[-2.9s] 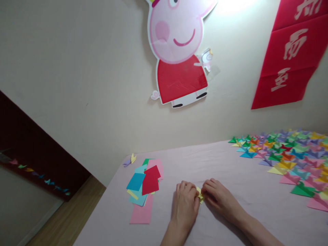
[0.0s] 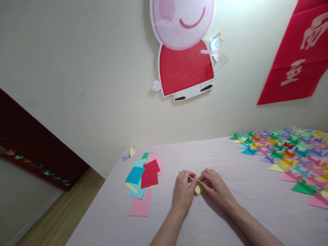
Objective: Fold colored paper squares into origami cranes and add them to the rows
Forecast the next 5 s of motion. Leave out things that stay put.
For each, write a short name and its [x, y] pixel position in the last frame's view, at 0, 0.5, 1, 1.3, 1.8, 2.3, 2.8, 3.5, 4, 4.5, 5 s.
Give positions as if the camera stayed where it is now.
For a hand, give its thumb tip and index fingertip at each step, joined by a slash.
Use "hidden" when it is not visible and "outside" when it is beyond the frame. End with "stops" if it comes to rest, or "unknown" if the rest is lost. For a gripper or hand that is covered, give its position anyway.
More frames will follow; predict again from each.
yellow origami paper: [198, 188] [198, 179] [201, 185] [202, 184] [200, 183] [199, 183] [200, 184] [199, 185] [200, 186] stops
right hand: [200, 180]/[202, 185] [203, 179]/[203, 182] [202, 180]/[199, 183] [201, 178]/[199, 183] [203, 175]/[201, 175] [202, 175]/[206, 183] [203, 175]/[205, 181] [206, 178]/[206, 171] [210, 176]/[204, 170] stops

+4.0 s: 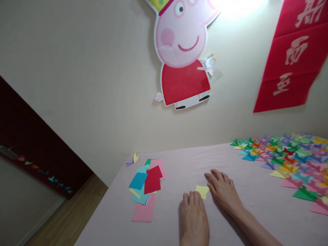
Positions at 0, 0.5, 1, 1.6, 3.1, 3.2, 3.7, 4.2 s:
yellow origami paper: [202, 191] [202, 191] [205, 190] [205, 197] [207, 201] [207, 201] [207, 200] [204, 201]
left hand: [199, 208]/[200, 194] [190, 210]/[192, 194] [212, 203]/[206, 191] [200, 197]/[201, 185] [199, 200]/[205, 201] [200, 199]/[206, 201] [203, 196]/[206, 200] [200, 194]/[203, 198]
right hand: [212, 181]/[206, 175] [212, 181]/[206, 175] [214, 180]/[206, 176] [204, 185]/[202, 184] [214, 200]/[209, 202] [214, 199]/[209, 202] [210, 196]/[209, 200] [207, 196]/[206, 195]

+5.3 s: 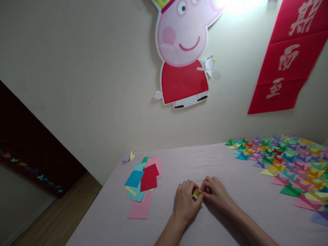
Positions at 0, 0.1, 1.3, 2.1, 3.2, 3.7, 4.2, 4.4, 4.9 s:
yellow origami paper: [198, 196] [200, 198] [200, 197] [200, 198] [200, 197] [199, 184] [200, 187] [200, 187] [202, 190]
left hand: [198, 194]/[199, 193] [198, 192]/[198, 193] [197, 188]/[198, 193] [197, 188]/[199, 193] [197, 188]/[198, 193] [200, 191]/[193, 177] [203, 193]/[197, 179] [201, 188]/[199, 180] [201, 186]/[201, 184]
right hand: [201, 191]/[202, 195] [200, 191]/[202, 195] [199, 185]/[201, 190] [199, 185]/[200, 189] [198, 186]/[199, 189] [203, 179]/[204, 183] [201, 185]/[197, 184] [201, 186]/[198, 188] [199, 185]/[197, 188]

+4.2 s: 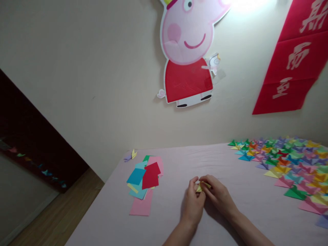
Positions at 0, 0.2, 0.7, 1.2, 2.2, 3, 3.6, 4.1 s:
yellow origami paper: [202, 187] [202, 186] [204, 189] [199, 192] [196, 191] [198, 193] stops
left hand: [205, 192]/[199, 179] [203, 187]/[201, 179] [203, 185]/[202, 183] [191, 189]/[195, 182] [211, 212]/[199, 191] [210, 214]/[198, 192] [208, 217]/[194, 195] [210, 215]/[202, 191]
right hand: [203, 184]/[199, 183] [203, 186]/[200, 187] [201, 185]/[199, 187] [201, 186]/[199, 189] [202, 186]/[199, 188] [206, 185]/[200, 176] stops

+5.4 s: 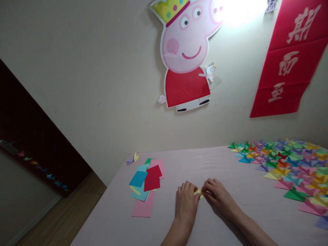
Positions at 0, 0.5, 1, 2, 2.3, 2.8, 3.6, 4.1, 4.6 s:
right hand: [203, 191]/[203, 195] [204, 191]/[204, 196] [207, 183]/[206, 187] [201, 186]/[200, 184] [200, 186]/[199, 188] [201, 186]/[203, 192] stops

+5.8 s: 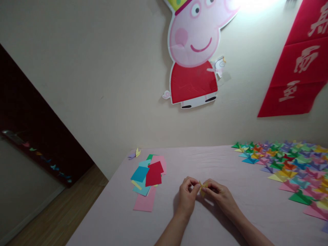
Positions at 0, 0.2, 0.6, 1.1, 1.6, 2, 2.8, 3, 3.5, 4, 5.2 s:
yellow origami paper: [202, 189] [203, 189] [205, 187] [203, 188] [206, 189] [210, 190] [203, 185] [203, 181] [208, 180] [208, 185] [208, 188]
left hand: [199, 184]/[199, 187] [200, 184]/[199, 187] [203, 186]/[202, 189] [200, 185]/[200, 189] [203, 188]/[204, 192] [206, 190]/[206, 193] [205, 187]/[204, 192] [199, 184]/[204, 185] [206, 190]/[204, 177] [205, 191]/[206, 194] [204, 187]/[205, 192]
right hand: [202, 187]/[204, 194] [201, 186]/[205, 194] [203, 185]/[207, 192] [203, 184]/[207, 192] [205, 183]/[203, 185] [208, 183]/[209, 188] [204, 184]/[207, 191] [205, 181]/[203, 184] [208, 180]/[208, 183] [209, 181]/[212, 186] [205, 184]/[206, 189]

